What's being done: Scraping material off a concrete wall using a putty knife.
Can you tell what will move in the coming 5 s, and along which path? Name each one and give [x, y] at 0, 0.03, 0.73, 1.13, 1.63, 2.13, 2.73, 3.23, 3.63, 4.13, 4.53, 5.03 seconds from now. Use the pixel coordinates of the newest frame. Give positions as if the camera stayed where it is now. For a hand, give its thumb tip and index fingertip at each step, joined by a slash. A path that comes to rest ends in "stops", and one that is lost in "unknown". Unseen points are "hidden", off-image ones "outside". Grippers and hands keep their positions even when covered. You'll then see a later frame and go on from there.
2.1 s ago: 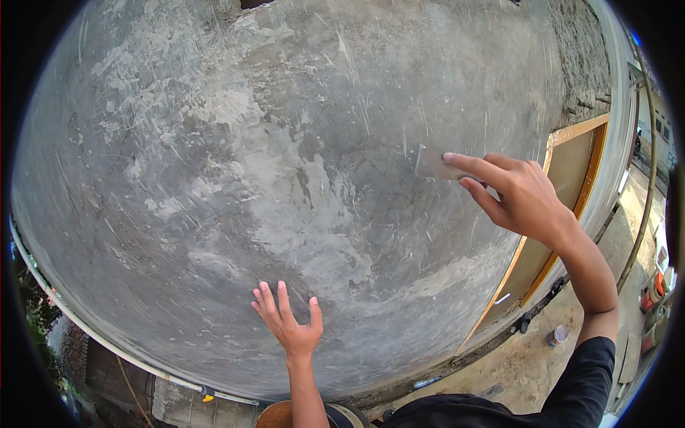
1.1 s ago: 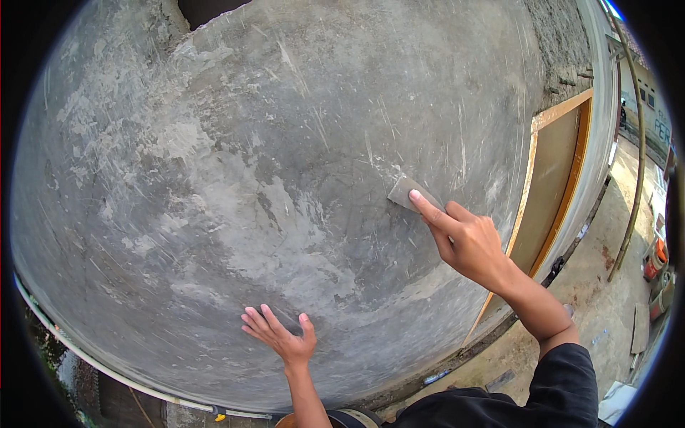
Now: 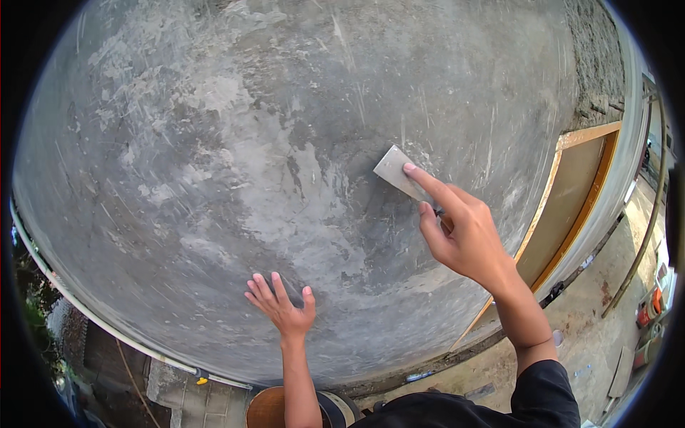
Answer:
metal putty knife: [406, 179] [405, 175] [356, 198] [362, 205] [302, 199] [339, 82] [231, 73] [253, 69] [288, 68] [238, 65] [247, 62] [233, 65]
left hand: [301, 291]/[268, 276] [303, 292]/[270, 277] [337, 320]/[304, 299] [322, 332]/[301, 308] [342, 319]/[306, 301] [351, 323]/[312, 304] [350, 322]/[309, 304] [353, 322]/[312, 304] [352, 320]/[319, 300] [356, 320]/[318, 299] [357, 324]/[320, 301] [301, 312]/[281, 302]
right hand: [419, 211]/[404, 168] [423, 210]/[407, 165] [400, 223]/[347, 198] [396, 231]/[357, 204] [349, 218]/[300, 193] [386, 103]/[342, 84] [281, 83]/[255, 67] [305, 77]/[265, 58] [333, 79]/[287, 56] [293, 81]/[251, 56] [306, 72]/[253, 54] [301, 72]/[233, 57]

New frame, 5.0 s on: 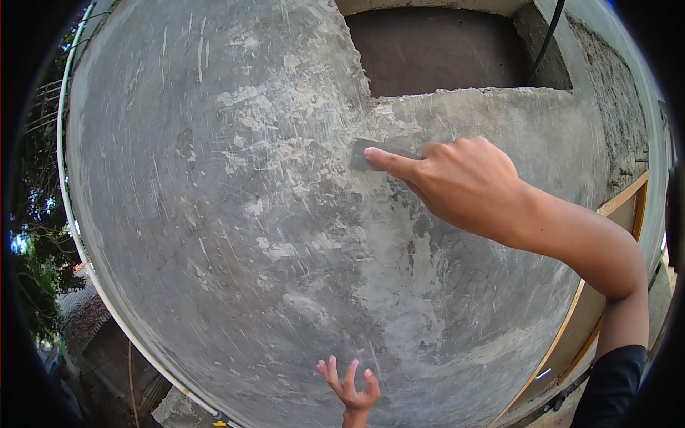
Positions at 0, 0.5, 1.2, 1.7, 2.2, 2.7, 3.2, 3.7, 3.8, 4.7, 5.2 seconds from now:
metal putty knife: [379, 155] [406, 170] [386, 153] [394, 149] [384, 142] [389, 135] [394, 132] [359, 135] [354, 140] [397, 130] [359, 159]
left hand: [369, 375]/[354, 364] [392, 365]/[374, 350] [424, 392]/[403, 374] [436, 394]/[409, 377] [439, 393]/[409, 376] unknown
right hand: [432, 173]/[379, 149] [455, 187]/[405, 161] [442, 161]/[394, 146] [444, 151]/[399, 144] [436, 136]/[397, 139] [438, 120]/[399, 129] [422, 132]/[416, 134] [398, 132]/[401, 132] [393, 129]/[391, 130] [422, 125]/[417, 129] [396, 158]/[413, 160]

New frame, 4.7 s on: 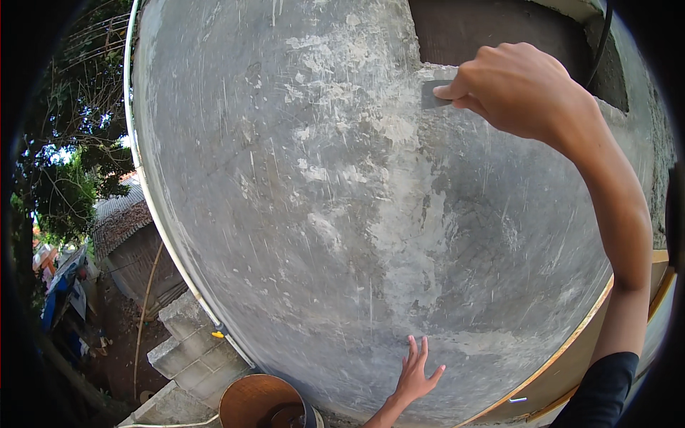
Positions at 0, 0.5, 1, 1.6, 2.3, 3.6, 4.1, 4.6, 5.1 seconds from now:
metal putty knife: [437, 94] [399, 112] [423, 124] [400, 127] [387, 110] [372, 132] [365, 127] [371, 149] [400, 200]
right hand: [459, 95]/[457, 98] [431, 118]/[449, 125] [458, 124]/[423, 114] [445, 141]/[409, 126] [420, 115]/[403, 112] [390, 131]/[408, 137] [392, 132]/[385, 129] [401, 171]/[375, 142] [417, 224]/[420, 174]

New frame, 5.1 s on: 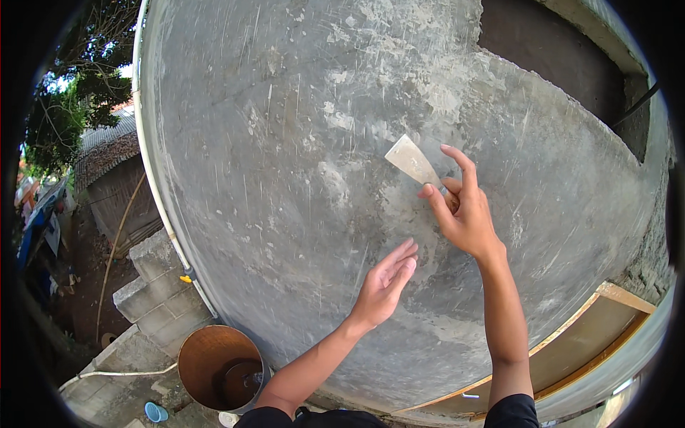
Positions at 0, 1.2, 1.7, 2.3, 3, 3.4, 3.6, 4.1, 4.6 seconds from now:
metal putty knife: [418, 167] [354, 155] [322, 152] [340, 101] [349, 93] [355, 89] stops
left hand: [411, 261]/[410, 240] [347, 161]/[350, 183] [319, 155]/[318, 177] [344, 118]/[346, 82] [335, 115]/[353, 86] [341, 111]/[358, 83] [342, 111]/[359, 83] [346, 113]/[361, 84] [354, 116]/[363, 83]
right hand: [429, 194]/[444, 147] [513, 240]/[520, 230] [505, 249]/[506, 241] [497, 254]/[496, 248] [497, 258]/[495, 253] [497, 259]/[495, 254] [495, 261]/[494, 255] [492, 262]/[490, 255] [490, 261]/[488, 254]

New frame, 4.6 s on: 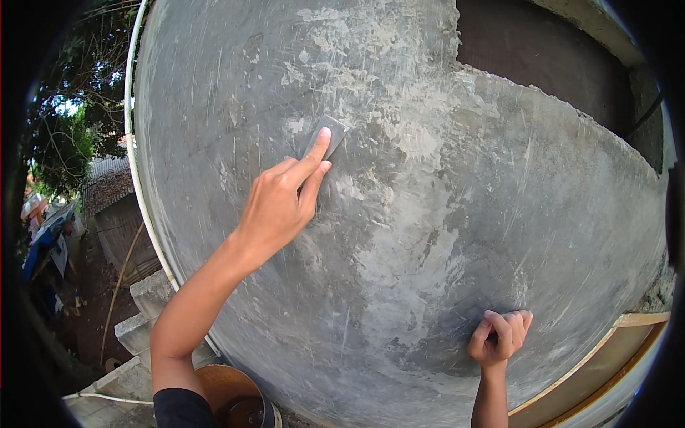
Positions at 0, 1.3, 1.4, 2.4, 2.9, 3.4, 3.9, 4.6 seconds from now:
metal putty knife: [323, 142] [320, 138] [315, 146] [335, 149] [334, 160] [327, 316] [307, 377] [322, 312]
left hand: [322, 170]/[329, 130] [303, 164]/[322, 126] [299, 170]/[318, 132] [335, 184]/[337, 144] [336, 180]/[334, 141] [322, 332]/[322, 306] [312, 391]/[304, 371] [323, 333]/[315, 303]
right hand: [492, 319]/[489, 314] [506, 330]/[505, 325] [505, 330]/[504, 325] [505, 332]/[504, 327] [504, 332]/[502, 327] [504, 330]/[504, 326] stops

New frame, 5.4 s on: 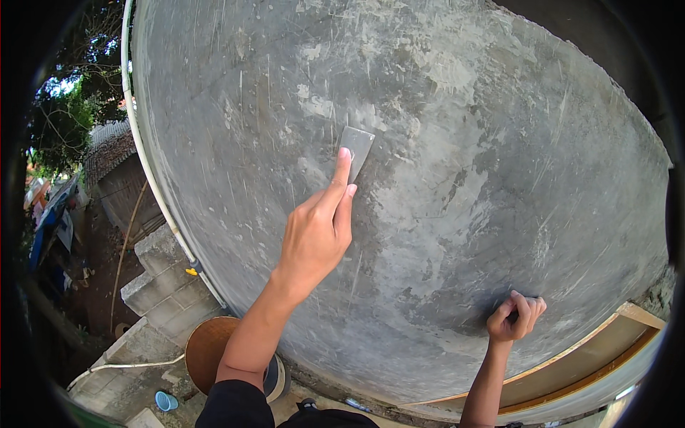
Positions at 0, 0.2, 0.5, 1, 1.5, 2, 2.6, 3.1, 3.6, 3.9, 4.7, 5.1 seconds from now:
metal putty knife: [352, 155] [351, 140] [347, 134] [344, 162] [351, 127] [370, 152] [376, 121] [395, 163] [369, 249] [317, 290] [334, 197] [329, 212]
left hand: [350, 184]/[346, 144] [348, 181]/[343, 139] [346, 176]/[339, 136] [347, 189]/[338, 151] [349, 168]/[343, 129] [365, 186]/[361, 142] [370, 166]/[367, 122] [388, 196]/[386, 151] [365, 275]/[359, 242] [323, 307]/[311, 283] [337, 227]/[327, 195] [333, 231]/[324, 203]

